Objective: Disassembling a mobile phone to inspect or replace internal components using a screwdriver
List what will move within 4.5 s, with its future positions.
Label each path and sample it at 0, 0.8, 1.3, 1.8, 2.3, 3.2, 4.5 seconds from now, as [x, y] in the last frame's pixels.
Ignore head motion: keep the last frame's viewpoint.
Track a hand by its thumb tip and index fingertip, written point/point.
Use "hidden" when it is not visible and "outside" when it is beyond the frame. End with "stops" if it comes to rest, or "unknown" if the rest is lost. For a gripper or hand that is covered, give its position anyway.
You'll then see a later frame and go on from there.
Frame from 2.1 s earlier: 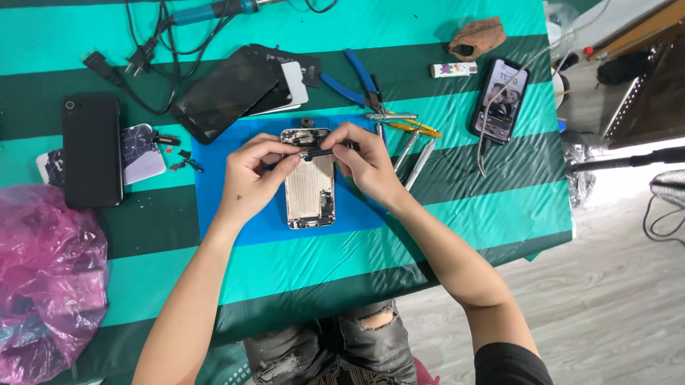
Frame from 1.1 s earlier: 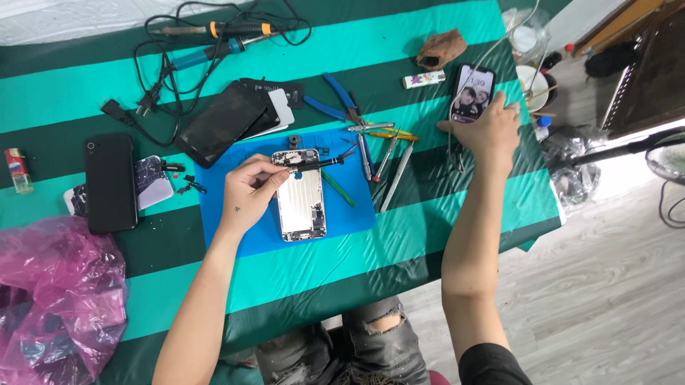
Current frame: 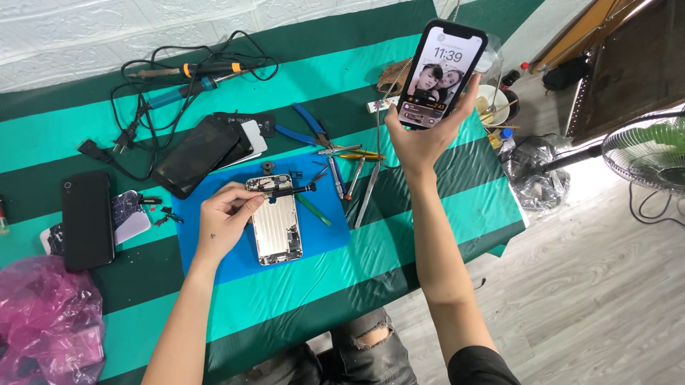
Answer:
black smartphone with photo lock screen: [441, 75] [430, 70] [438, 67] [441, 69] [442, 70] [414, 81] [409, 83]
right hand: [400, 103]/[476, 81] [383, 105]/[463, 66] [425, 112]/[471, 67] [436, 101]/[476, 70] [445, 99]/[478, 73] [456, 85]/[427, 74] [380, 113]/[410, 76]

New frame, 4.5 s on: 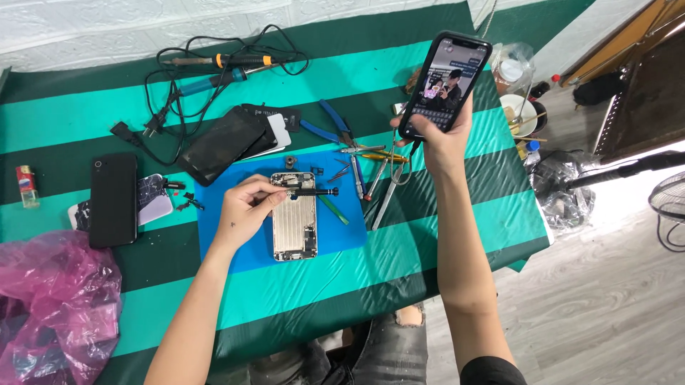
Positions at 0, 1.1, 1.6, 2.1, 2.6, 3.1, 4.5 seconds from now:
black precision screwdriver: [310, 191] [310, 192] [310, 193] [311, 194] [307, 193] [309, 186] [312, 175]
black smartphone with photo lock screen: [444, 88] [443, 84] [455, 83] [499, 98] [467, 120] [453, 123] [453, 123]
left hand: [285, 194]/[285, 190] [284, 193]/[284, 190] [285, 194]/[286, 191] [285, 193]/[285, 191] [281, 192]/[281, 188] [280, 188]/[278, 184] [283, 192]/[271, 159]
right hand: [410, 116]/[445, 81] [450, 106]/[460, 68] [495, 93]/[455, 65] [528, 102]/[491, 91] [497, 117]/[490, 118] [373, 138]/[363, 130] [304, 177]/[304, 169]

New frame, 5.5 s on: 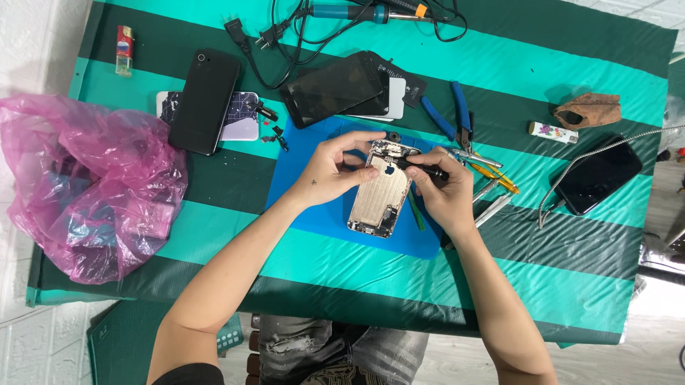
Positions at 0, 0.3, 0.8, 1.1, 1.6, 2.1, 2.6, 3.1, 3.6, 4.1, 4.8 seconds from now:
left hand: [380, 173]/[382, 132] [379, 173]/[381, 133] [379, 174]/[381, 133] [378, 174]/[381, 133] [378, 174]/[382, 132] [379, 173]/[381, 132] [377, 157]/[373, 130] [378, 157]/[378, 134] [382, 166]/[380, 140] stops
right hand: [409, 166]/[410, 157] [412, 165]/[409, 157] [411, 165]/[408, 157] [412, 165]/[409, 157] [411, 165]/[408, 157] [411, 165]/[409, 157] [404, 179]/[414, 166] [406, 175]/[409, 166] [412, 169]/[414, 161] [418, 166]/[418, 159] [418, 166]/[418, 159]

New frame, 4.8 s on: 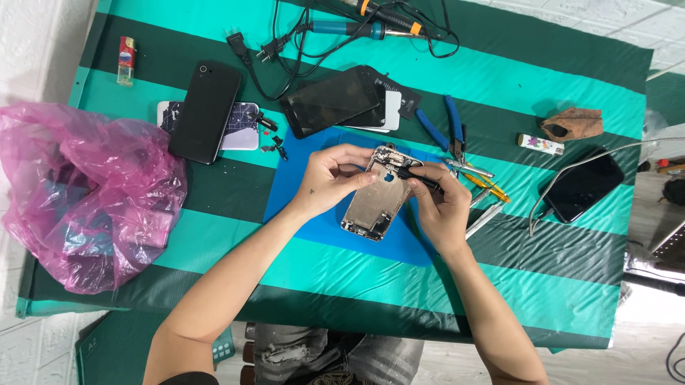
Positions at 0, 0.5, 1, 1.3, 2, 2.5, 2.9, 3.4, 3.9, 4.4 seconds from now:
opened phone housing: [380, 195] [380, 194] [380, 194] [379, 194] [383, 192] [358, 204] [360, 216] [367, 220] stops
black precision screwdriver: [415, 179] [416, 177] [416, 178] [416, 177] [420, 177] [459, 184] [446, 184] [418, 206] [398, 205] [397, 205]
left hand: [379, 178]/[376, 152] [378, 177]/[376, 152] [378, 177]/[376, 152] [379, 177]/[377, 152] [378, 177]/[380, 149] [364, 175]/[379, 166] [365, 241]/[385, 181] [366, 248]/[385, 200] [367, 240]/[387, 201] [368, 236]/[386, 199]
right hand: [414, 176]/[414, 169] [416, 175]/[416, 167] [416, 176]/[416, 169] [417, 175]/[416, 168] [415, 178]/[418, 169] [444, 185]/[455, 177] [434, 183]/[455, 164] [414, 213]/[435, 191] [406, 214]/[406, 199] [404, 217]/[404, 201]

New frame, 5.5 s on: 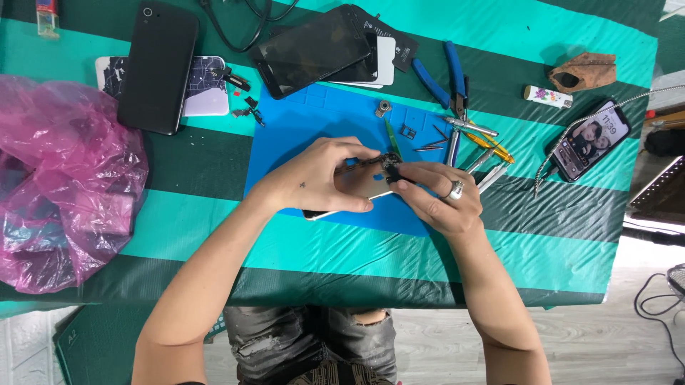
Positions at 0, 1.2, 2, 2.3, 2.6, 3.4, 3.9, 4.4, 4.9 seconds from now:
opened phone housing: [359, 185] [371, 157] [394, 173] [395, 171] [391, 175] [399, 182] [399, 180] [395, 180] [392, 180]
black precision screwdriver: [392, 171] [413, 151] [415, 156] [417, 154] [414, 151] [413, 150] [408, 153] [406, 151] [415, 145]
left hand: [368, 209]/[381, 161] [393, 185]/[357, 113] [379, 180]/[376, 132] [367, 171]/[372, 130] [366, 174]/[373, 133] [363, 173]/[377, 132] [361, 173]/[374, 133] stops
right hand: [396, 183]/[395, 186] [425, 162]/[434, 147] [445, 147]/[442, 131] [438, 151]/[447, 121] [443, 147]/[456, 115] [441, 141]/[441, 113] [429, 146]/[438, 112] [424, 145]/[440, 105] [424, 140]/[433, 112]

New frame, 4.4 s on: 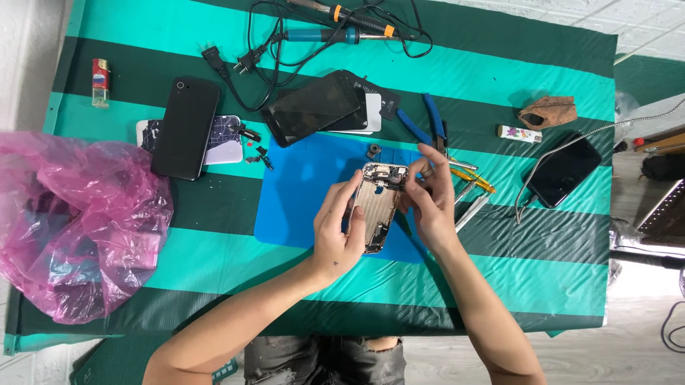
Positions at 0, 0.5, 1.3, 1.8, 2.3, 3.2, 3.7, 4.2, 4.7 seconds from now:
opened phone housing: [377, 207] [375, 208] [377, 204] [367, 202] [355, 206] [363, 219] stops
black precision screwdriver: [395, 185] [403, 180] [401, 179] [415, 177] [449, 166] [443, 163] [457, 163] stops
left hand: [356, 204]/[362, 171] [353, 205]/[360, 172] [356, 205]/[359, 170] [350, 192]/[361, 165] [339, 192]/[357, 177] [412, 158]/[412, 157] [407, 159]/[402, 157] [406, 139]/[399, 146] unknown
right hand: [410, 179]/[420, 145] [410, 175]/[416, 151] [417, 180]/[414, 151] [430, 179]/[429, 149] [466, 166]/[468, 146] [460, 166]/[460, 146] [476, 167]/[484, 142] [472, 168]/[475, 142] [474, 165]/[476, 143]

